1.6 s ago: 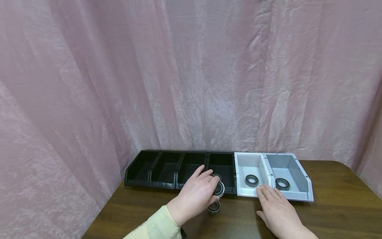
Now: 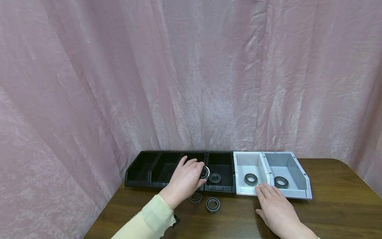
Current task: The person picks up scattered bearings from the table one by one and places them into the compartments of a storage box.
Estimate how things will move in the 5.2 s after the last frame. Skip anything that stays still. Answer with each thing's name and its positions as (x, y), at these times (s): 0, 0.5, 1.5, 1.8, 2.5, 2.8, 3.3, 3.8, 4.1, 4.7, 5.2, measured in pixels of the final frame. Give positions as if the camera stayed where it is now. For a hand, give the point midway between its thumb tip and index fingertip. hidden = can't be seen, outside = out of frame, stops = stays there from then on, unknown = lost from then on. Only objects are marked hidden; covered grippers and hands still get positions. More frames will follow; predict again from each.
metal ball bearing: (204, 173) (201, 168) (196, 166) (196, 167) (194, 170) (195, 171) (195, 172) stops
left hand: (203, 172) (201, 168) (195, 167) (195, 168) (194, 171) (194, 172) (194, 173) (194, 175) stops

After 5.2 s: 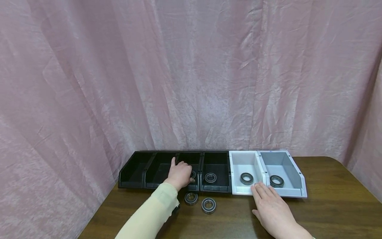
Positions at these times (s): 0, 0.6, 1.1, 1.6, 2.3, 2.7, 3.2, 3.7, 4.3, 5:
left hand: (191, 176) (192, 170) (192, 167) (194, 166) (204, 175) (207, 183) (210, 194) (212, 202) (210, 208) (208, 210)

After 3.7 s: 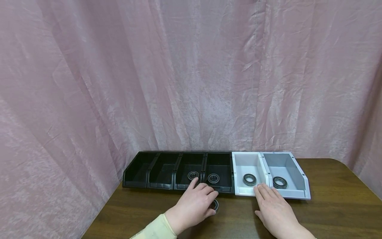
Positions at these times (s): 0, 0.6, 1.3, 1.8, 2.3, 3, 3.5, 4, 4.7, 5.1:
metal ball bearing: (212, 205) (212, 205) (212, 205) (212, 206) (213, 208) (212, 209) (212, 209) (211, 207) (204, 194) (197, 186)
left hand: (215, 202) (213, 208) (211, 210) (211, 211) (213, 211) (211, 212) (212, 212) (211, 208) (202, 194) (196, 185)

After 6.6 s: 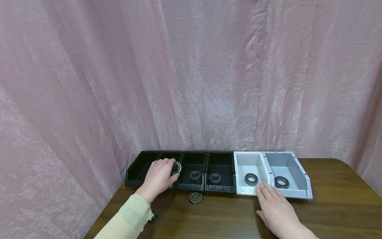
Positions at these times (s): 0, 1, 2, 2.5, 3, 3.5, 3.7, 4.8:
metal ball bearing: (175, 168) (165, 168) (168, 171) (169, 173) (169, 175) (169, 176) (169, 176) hidden
left hand: (174, 168) (164, 169) (167, 173) (168, 175) (169, 177) (169, 178) (169, 178) (175, 157)

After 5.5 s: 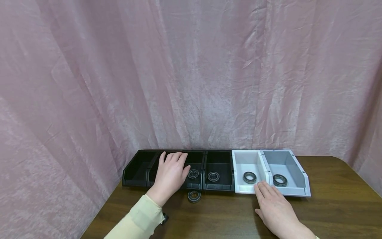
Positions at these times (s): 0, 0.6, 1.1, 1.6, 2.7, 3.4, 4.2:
left hand: (187, 160) (195, 166) (198, 169) (200, 172) (202, 195) (200, 202) (203, 209)

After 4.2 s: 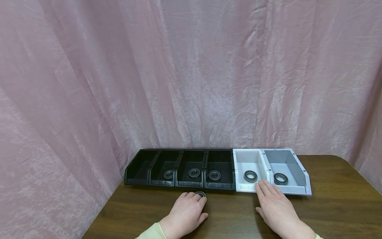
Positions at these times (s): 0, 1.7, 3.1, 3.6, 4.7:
metal ball bearing: (199, 197) (202, 201) (198, 189) (189, 176) (181, 166)
left hand: (204, 208) (202, 201) (198, 187) (190, 176) (182, 166)

